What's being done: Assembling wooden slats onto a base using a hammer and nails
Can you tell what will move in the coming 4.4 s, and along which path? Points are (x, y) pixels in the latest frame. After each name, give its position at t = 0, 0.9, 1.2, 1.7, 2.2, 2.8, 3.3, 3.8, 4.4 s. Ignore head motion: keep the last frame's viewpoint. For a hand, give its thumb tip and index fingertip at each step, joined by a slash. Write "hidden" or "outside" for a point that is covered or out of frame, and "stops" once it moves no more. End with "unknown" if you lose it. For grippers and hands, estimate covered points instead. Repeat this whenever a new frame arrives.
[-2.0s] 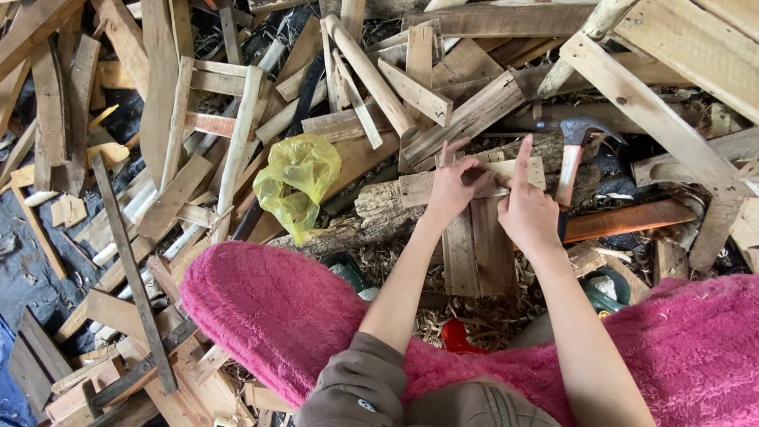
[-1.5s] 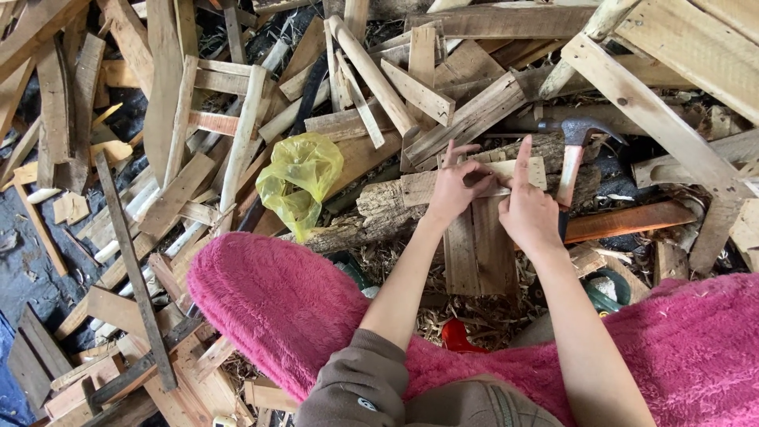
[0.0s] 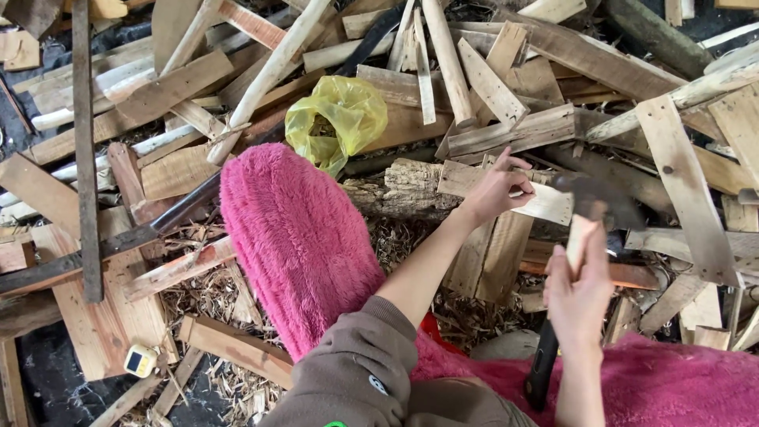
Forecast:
claw hammer with black grip: (569, 279) (549, 284) (549, 281) (542, 278) (547, 289) (545, 282) (544, 283) (542, 281) (534, 276)
right hand: (559, 252)/(588, 215) (541, 249)/(564, 220) (541, 249)/(570, 215) (538, 249)/(551, 229) (540, 250)/(569, 219) (542, 243)/(572, 211) (538, 245)/(569, 213) (540, 248)/(568, 213) (534, 245)/(542, 225)

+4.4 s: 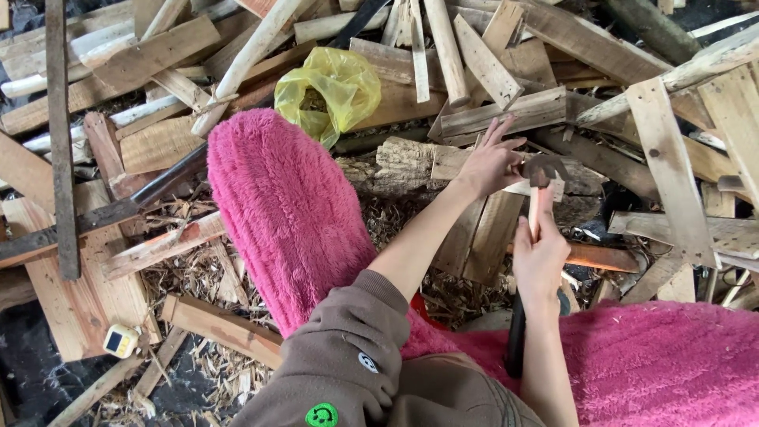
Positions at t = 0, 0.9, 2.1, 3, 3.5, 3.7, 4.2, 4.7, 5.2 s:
claw hammer with black grip: (530, 253) (549, 252) (544, 251) (562, 238) (575, 238) (569, 247) (561, 252) stops
left hand: (523, 182)/(519, 172) (523, 180)/(519, 174) (518, 166)/(488, 136) (522, 164)/(491, 131) (523, 158)/(492, 137) (521, 161)/(490, 133) (520, 165)/(534, 160) (531, 174)/(533, 166) (528, 173)/(523, 170)
right hand: (530, 224)/(538, 206) (545, 225)/(576, 192) (544, 220)/(565, 185) (551, 208)/(572, 172) (569, 209)/(608, 170) (568, 216)/(603, 185) (569, 218)/(584, 196) (565, 217)/(590, 189) (562, 218)/(587, 190)

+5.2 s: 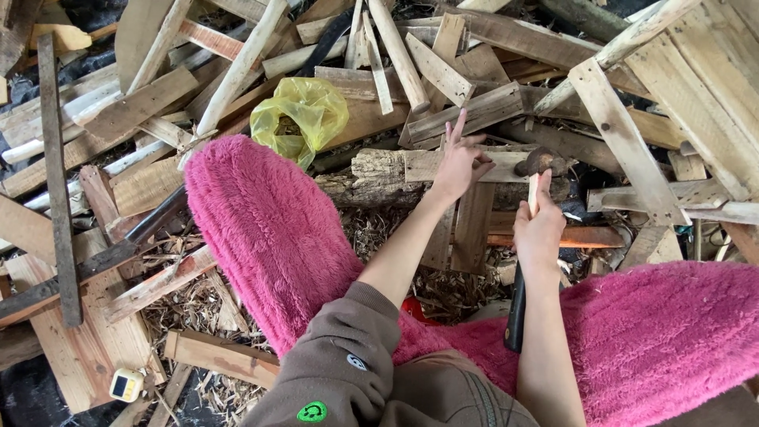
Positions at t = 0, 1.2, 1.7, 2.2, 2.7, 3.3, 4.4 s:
claw hammer with black grip: (529, 237) (512, 235) (507, 235) (517, 235) (519, 234) (516, 233) (528, 231)
left hand: (495, 167)/(490, 165) (490, 168)/(487, 165) (492, 171)/(487, 164) (481, 166)/(485, 162) (480, 162)/(441, 139) (448, 143)/(440, 145) (474, 167)/(445, 148)
right hand: (529, 203)/(547, 173) (506, 204)/(516, 174) (500, 208)/(511, 172) (515, 202)/(528, 170) (517, 202)/(530, 170) (508, 200)/(517, 174) (519, 197)/(534, 166)

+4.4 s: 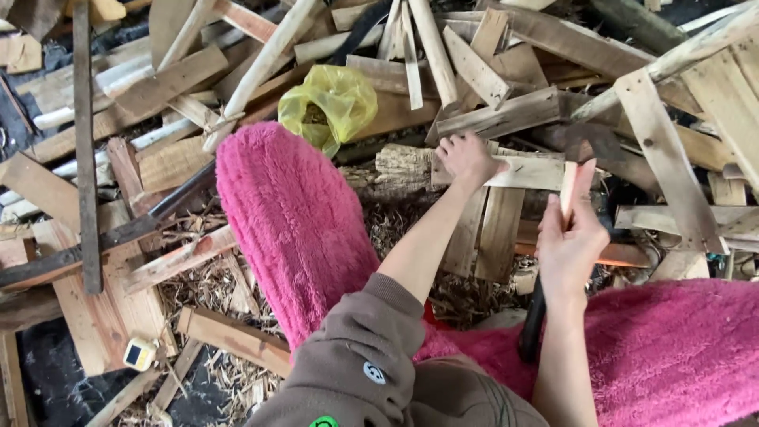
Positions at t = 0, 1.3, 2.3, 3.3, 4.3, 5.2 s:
claw hammer with black grip: (559, 237) (544, 245) (536, 241) (547, 228) (562, 229) (590, 242)
pale wooden slat: (498, 171) (498, 173) (498, 171) (501, 164) (500, 165) (511, 154)
wide brown wooden slat: (500, 221) (500, 221) (500, 221) (500, 221) (500, 221) (498, 195)
left hand: (501, 167)/(473, 145) (500, 166)/(472, 143) (503, 163)/(475, 141) (504, 162)/(479, 143) (463, 152)/(432, 138) (457, 139)/(450, 133)
right hand: (553, 202)/(573, 171) (539, 207)/(563, 171) (528, 203)/(535, 182) (535, 199)/(527, 204) (564, 194)/(590, 167) (597, 216)/(632, 196)

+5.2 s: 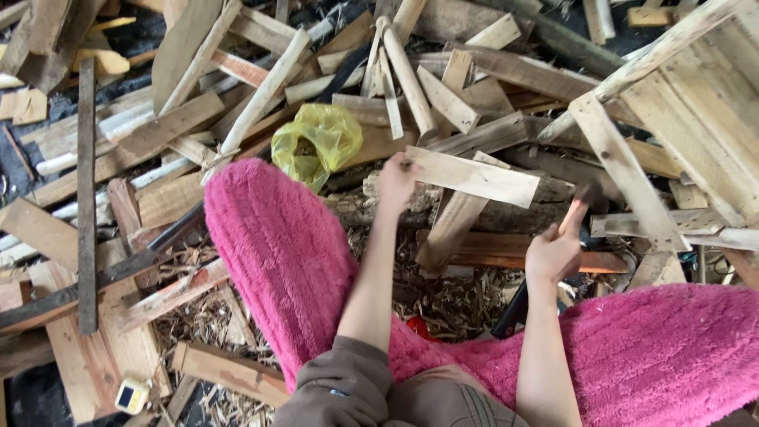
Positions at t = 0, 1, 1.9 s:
claw hammer with black grip: (551, 251) (518, 284) (518, 284)
pale wooden slat: (471, 177) (522, 160) (494, 150)
wide brown wooden slat: (459, 213) (524, 226) (490, 209)
left hand: (421, 167)/(415, 162) (436, 154)/(436, 147) (497, 191)/(494, 193)
right hand: (554, 226)/(580, 205) (488, 228)/(494, 230) (533, 213)/(527, 248)

